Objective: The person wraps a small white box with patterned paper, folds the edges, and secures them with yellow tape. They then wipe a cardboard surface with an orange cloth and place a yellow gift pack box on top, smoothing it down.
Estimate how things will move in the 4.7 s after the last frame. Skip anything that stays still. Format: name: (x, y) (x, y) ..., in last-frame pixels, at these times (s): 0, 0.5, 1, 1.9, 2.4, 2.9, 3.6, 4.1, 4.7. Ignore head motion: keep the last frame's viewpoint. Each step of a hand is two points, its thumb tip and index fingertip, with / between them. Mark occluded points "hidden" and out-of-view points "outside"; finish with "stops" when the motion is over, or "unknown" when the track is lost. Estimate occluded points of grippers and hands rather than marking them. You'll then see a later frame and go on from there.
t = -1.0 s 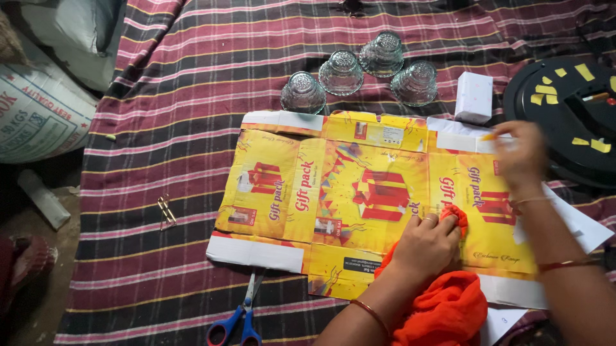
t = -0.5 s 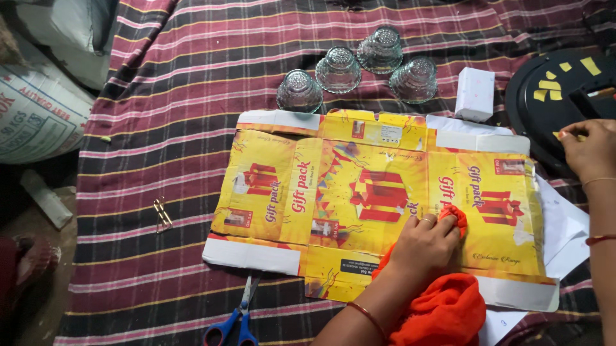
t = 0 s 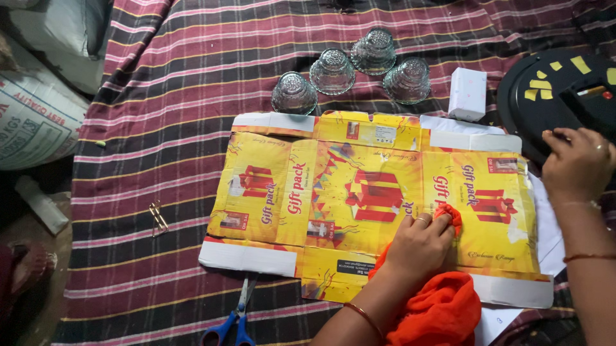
left hand: (446, 238)/(448, 225) (447, 238)/(446, 228) (447, 238)/(447, 229) (452, 240)/(457, 222) (452, 239)/(455, 217) (453, 236)/(455, 213) (453, 242)/(452, 225) (455, 243)/(452, 220) (460, 244)/(457, 223)
right hand: (564, 156)/(549, 146) (529, 148)/(523, 148) (402, 191)/(399, 154) (369, 206)/(360, 197) (362, 192)/(363, 187) (367, 196)/(365, 190) (369, 193)/(369, 191) (367, 193)/(369, 191) (366, 201)/(369, 195)

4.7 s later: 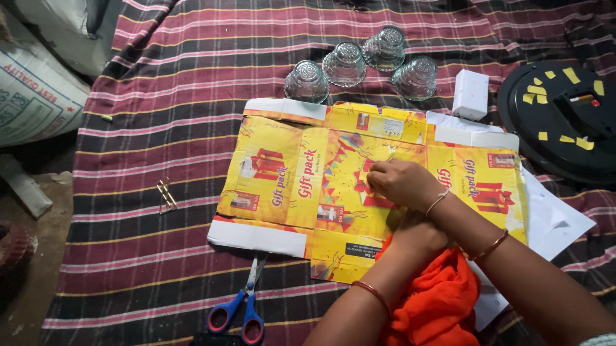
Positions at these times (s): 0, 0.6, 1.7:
left hand: (456, 231)/(454, 212) (446, 231)/(444, 220) (443, 230)/(436, 233)

